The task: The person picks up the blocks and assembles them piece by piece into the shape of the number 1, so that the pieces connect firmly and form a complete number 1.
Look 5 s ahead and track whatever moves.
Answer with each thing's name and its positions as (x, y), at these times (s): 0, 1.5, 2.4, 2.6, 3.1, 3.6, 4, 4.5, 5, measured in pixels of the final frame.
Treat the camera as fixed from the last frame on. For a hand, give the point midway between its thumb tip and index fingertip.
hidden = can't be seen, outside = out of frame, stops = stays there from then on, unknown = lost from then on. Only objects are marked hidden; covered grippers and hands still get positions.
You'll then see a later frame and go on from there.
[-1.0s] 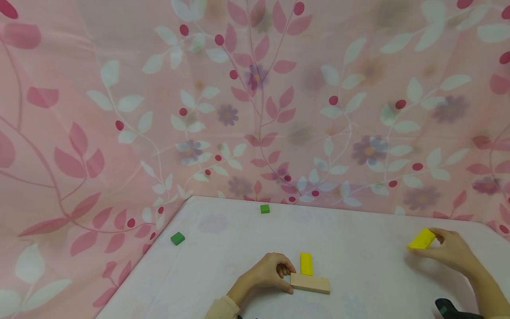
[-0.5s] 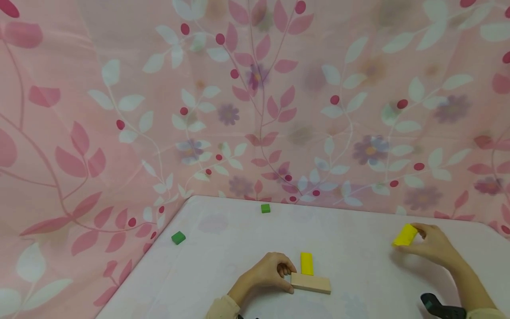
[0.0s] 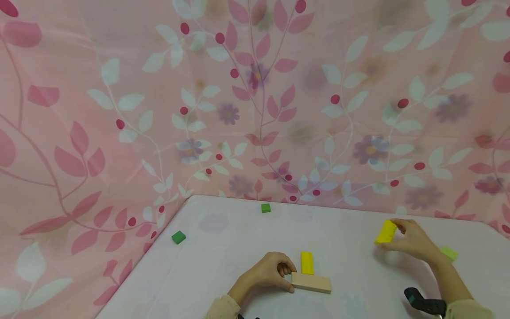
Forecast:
yellow cylinder block: (386, 233) (341, 233) (326, 236) (325, 236) (321, 237) (316, 235) (314, 233) (310, 236) (308, 236)
right hand: (386, 235) (339, 235) (324, 239) (323, 239) (318, 240) (316, 236) (314, 235) (311, 235) (309, 236)

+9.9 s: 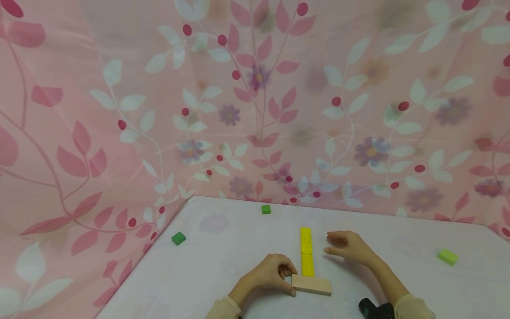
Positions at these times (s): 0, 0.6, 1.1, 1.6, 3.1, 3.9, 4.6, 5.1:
right hand: (325, 245) (337, 252) (349, 254) (368, 254) (419, 262) unknown

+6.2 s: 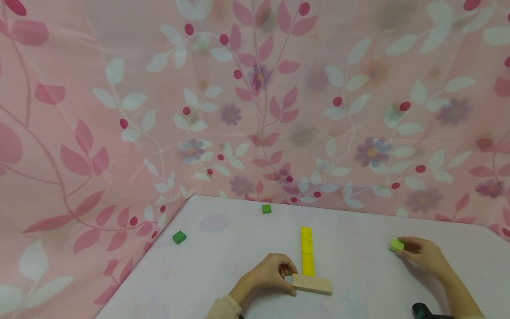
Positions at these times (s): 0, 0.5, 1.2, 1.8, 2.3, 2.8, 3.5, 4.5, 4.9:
light green block: (398, 245) (380, 242) (353, 237) (337, 233) (329, 231) (324, 228) (315, 223) (310, 221) (310, 221)
right hand: (398, 248) (381, 245) (353, 240) (337, 236) (329, 233) (325, 230) (316, 225) (311, 224) (311, 224)

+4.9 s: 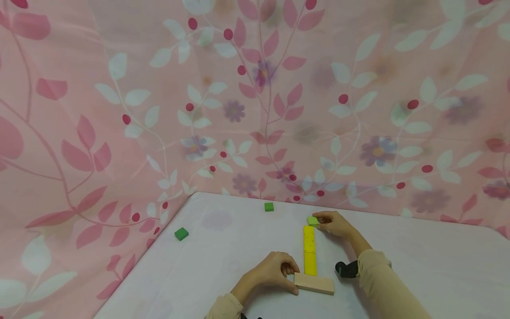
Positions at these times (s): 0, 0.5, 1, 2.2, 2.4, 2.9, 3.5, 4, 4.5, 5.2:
green cube block: (269, 206) (269, 206) (269, 206) (269, 206) (269, 206) (269, 206) (270, 208) (271, 211) (287, 218) (301, 221)
left hand: (297, 285) (297, 285) (295, 281) (267, 216) (263, 214) (268, 209) (270, 210) (270, 214) (285, 220) (299, 224)

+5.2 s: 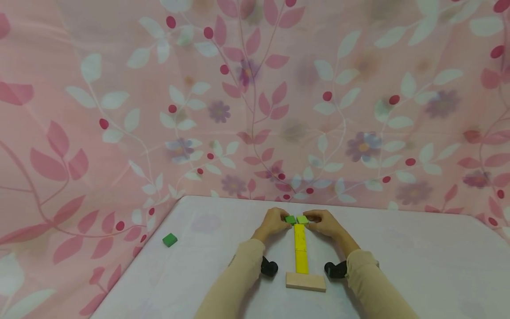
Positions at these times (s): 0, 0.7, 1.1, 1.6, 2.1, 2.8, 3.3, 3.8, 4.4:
left hand: (290, 223) (290, 224) (290, 224) (289, 224) (283, 227) (263, 236) (239, 239) (212, 240) (180, 236)

